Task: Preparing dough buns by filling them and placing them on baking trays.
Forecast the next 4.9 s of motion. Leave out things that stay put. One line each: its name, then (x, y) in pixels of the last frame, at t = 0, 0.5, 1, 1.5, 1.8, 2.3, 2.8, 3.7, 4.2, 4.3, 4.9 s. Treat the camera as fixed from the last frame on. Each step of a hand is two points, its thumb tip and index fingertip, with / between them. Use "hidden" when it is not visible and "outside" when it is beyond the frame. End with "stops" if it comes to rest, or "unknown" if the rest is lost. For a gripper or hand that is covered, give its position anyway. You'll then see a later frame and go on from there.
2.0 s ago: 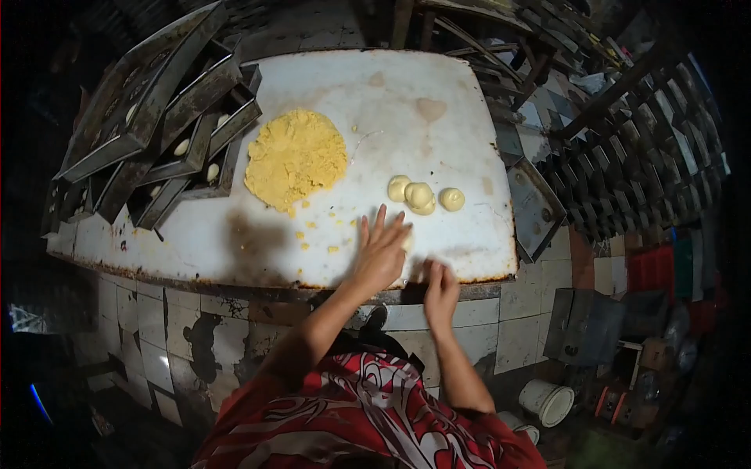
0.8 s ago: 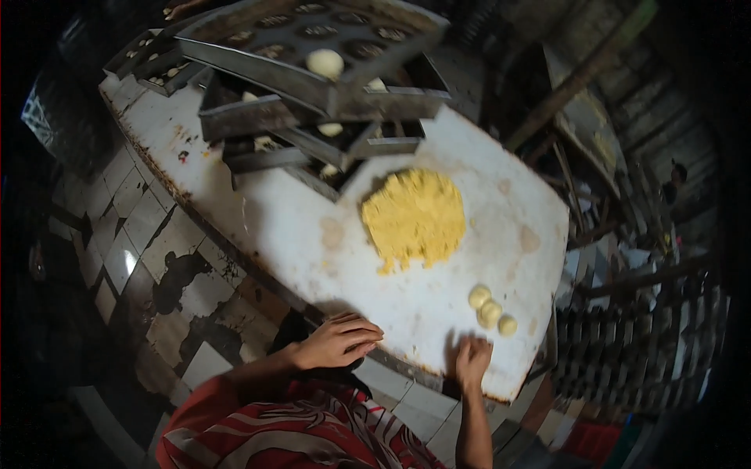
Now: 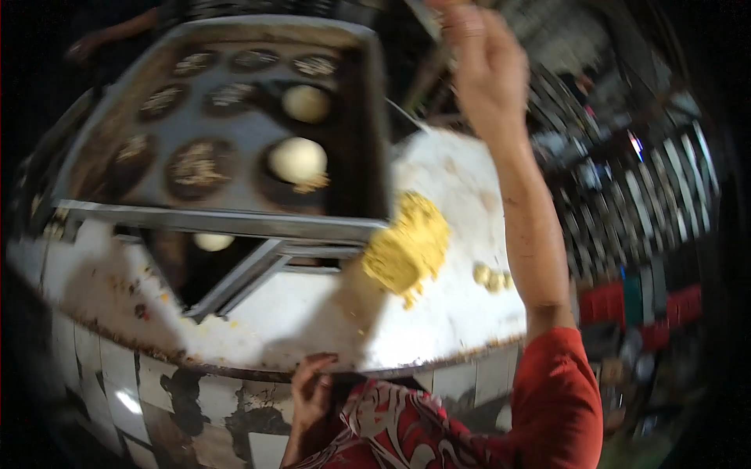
pale dough ball: (494, 280) (501, 289) (463, 319) (402, 355) (425, 314) (457, 332) (455, 343) (450, 367) (327, 64) (327, 64) hidden
left hand: (328, 378)/(330, 362) (464, 334)/(467, 323) (462, 315)/(462, 309) (400, 349)/(402, 342) (414, 329)/(423, 314) (447, 333)/(449, 318) (455, 320)/(463, 295) (366, 353)/(373, 344) (350, 371)/(350, 355) (360, 374)/(359, 356) (462, 325)/(468, 324)
right hand: (459, 9)/(435, 5) (496, 295)/(501, 288) (483, 376)/(483, 371) (428, 276)/(429, 269) (454, 314)/(452, 303) (497, 327)/(491, 318) (478, 300)/(472, 297) (449, 377)/(434, 363) (323, 15)/(326, 24) (417, 21)/(410, 34) (485, 274)/(489, 264)

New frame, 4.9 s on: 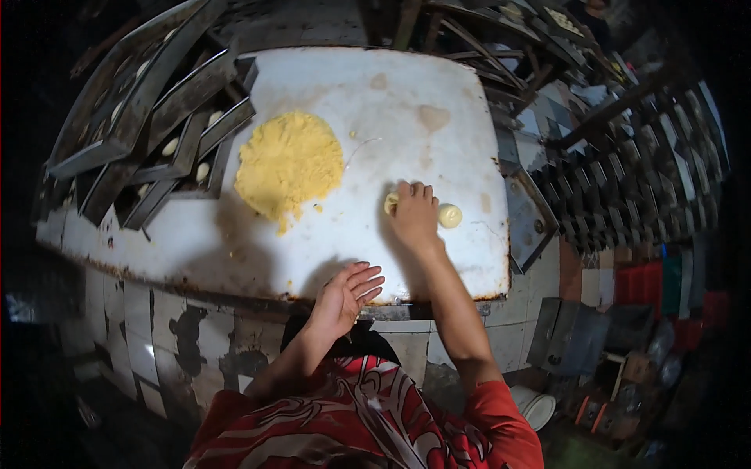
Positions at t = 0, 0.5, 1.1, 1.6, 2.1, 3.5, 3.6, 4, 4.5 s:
pale dough ball: (393, 204) (303, 267) (309, 264) (254, 305) (277, 254) (344, 252) (372, 258) (321, 243) (221, 211)
left hand: (347, 263)/(369, 267) (299, 276)/(305, 260) (297, 273)/(312, 255) (252, 319)/(252, 297) (269, 261)/(281, 244) (348, 255)/(346, 233) (364, 269)/(370, 240) (226, 266)/(231, 240) (196, 272)/(206, 262)
right hand: (399, 203)/(403, 190) (309, 205)/(309, 196) (367, 208)/(357, 207) (304, 222)/(303, 214) (282, 246)/(286, 234) (371, 297)/(367, 286) (396, 259)/(396, 254) (400, 240)/(405, 248) (202, 229)/(203, 201)

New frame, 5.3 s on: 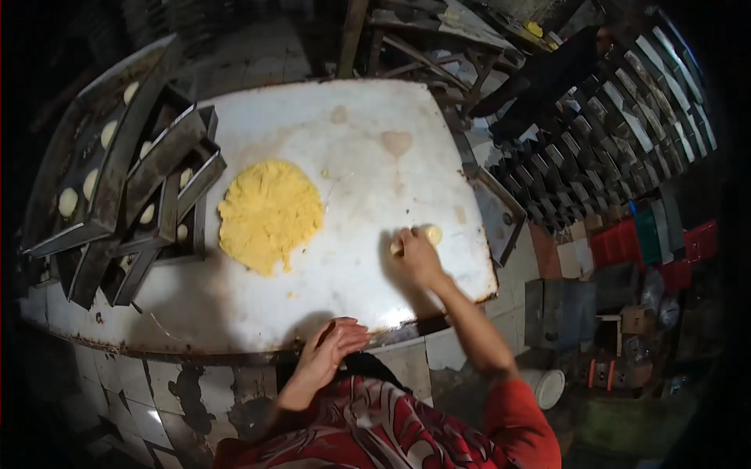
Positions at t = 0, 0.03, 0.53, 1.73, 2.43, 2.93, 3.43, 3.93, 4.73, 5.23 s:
pale dough ball: (399, 246) (394, 249) (299, 324) (359, 316) (347, 316) (340, 316) (83, 144) stops
pale dough ball: (432, 234) (432, 234) (432, 234) (432, 234) (432, 234) (432, 234) (432, 234) (424, 231) (241, 349) (276, 322)
left hand: (327, 328)/(341, 324) (331, 319)/(348, 316) (289, 330)/(292, 312) (356, 310)/(344, 285) (217, 306)/(207, 276) (189, 332)/(193, 312) (178, 346)/(186, 331) (278, 340)/(280, 313) (259, 352)/(249, 330) (284, 324)/(289, 295)
right hand: (401, 250)/(401, 237) (393, 259)/(396, 249) (316, 241)/(314, 237) (366, 306)/(356, 290) (375, 280)/(377, 280) (333, 310)/(335, 301) (53, 133)/(74, 115) (424, 221)/(435, 212) (307, 226)/(309, 217) (301, 333)/(305, 306)

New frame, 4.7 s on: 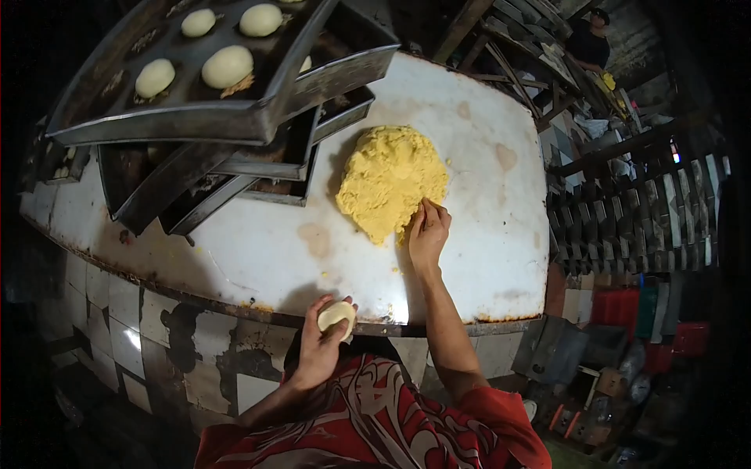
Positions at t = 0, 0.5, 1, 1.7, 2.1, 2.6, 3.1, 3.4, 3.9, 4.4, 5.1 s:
pale dough ball: (337, 319) (406, 301) (474, 308) (464, 294) (459, 286) outside hidden hidden hidden hidden hidden
left hand: (346, 324)/(337, 298) (399, 303)/(404, 275) (469, 308)/(465, 281) (338, 327)/(350, 294) (292, 315)/(313, 291) (259, 314)/(269, 289) (436, 393)/(446, 387) (522, 426)/(526, 421) (611, 426)/(611, 426) (623, 360)/(628, 351) (528, 324)/(523, 312)
right hand: (420, 209)/(423, 201) (417, 315)/(423, 290) (475, 331)/(473, 317) (474, 258)/(471, 267) (465, 277)/(465, 263) outside (581, 384)/(585, 374) (510, 408)/(504, 406) (498, 400)/(497, 396) (520, 341)/(517, 336) (507, 289)/(503, 291)

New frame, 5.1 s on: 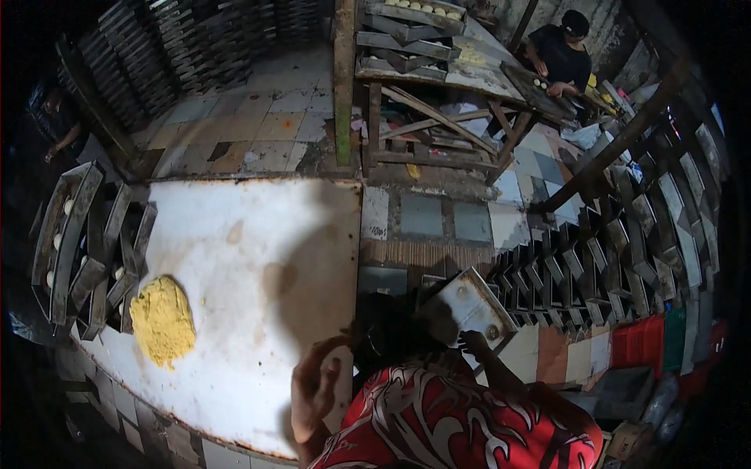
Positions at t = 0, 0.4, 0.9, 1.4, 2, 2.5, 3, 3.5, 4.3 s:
stack of metal trays full of dough balls: (407, 35) (407, 35) (407, 35) (421, 46) (424, 52) (430, 56) (434, 56) (389, 63) (363, 96)
left hand: (340, 360)/(342, 341) (320, 192)/(323, 174) (357, 61)/(353, 74) (349, 92)/(354, 96) (370, 57)/(377, 65) (384, 82)/(379, 87) (400, 92)/(398, 103) (393, 135)/(387, 147) (395, 193)/(390, 198)
right hand: (460, 334)/(458, 337) (473, 251)/(472, 255) (488, 102)/(484, 107) (488, 73)/(482, 81) (468, 63)/(460, 70) (453, 48)/(445, 54) (446, 42)/(437, 48) (395, 25)/(387, 31) (329, 14)/(327, 23)

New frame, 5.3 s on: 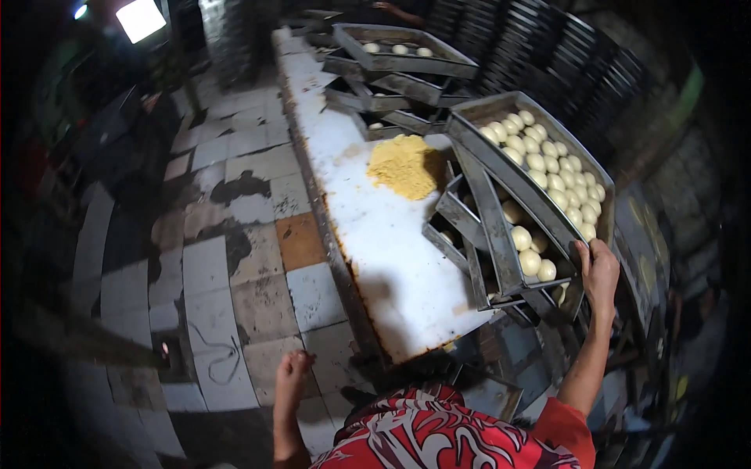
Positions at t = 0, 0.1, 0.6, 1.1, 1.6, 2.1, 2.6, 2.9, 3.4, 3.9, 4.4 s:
pale dough ball: hidden hidden hidden (257, 183) (274, 190) (332, 162) (339, 172) (375, 218) (376, 139) (377, 72) (377, 23)
left hand: (300, 356)/(307, 356) (286, 332)/(294, 335) (246, 239)/(255, 245) (256, 181)/(271, 189) (273, 191)/(283, 192) (324, 154)/(338, 163) (334, 178)/(357, 184) (369, 218)/(384, 214) (300, 167)/(315, 154) (311, 157)/(330, 159) (294, 124)/(309, 131)
right hand: (582, 243)/(594, 256) (586, 251)/(598, 262) (507, 152)/(498, 141) (256, 197)/(264, 191) (376, 170)/(382, 163) (358, 166)/(362, 168) (347, 170)/(357, 169) (345, 239)/(348, 239) (391, 262)/(392, 265) (415, 287)/(410, 293) (371, 25)/(381, 25)

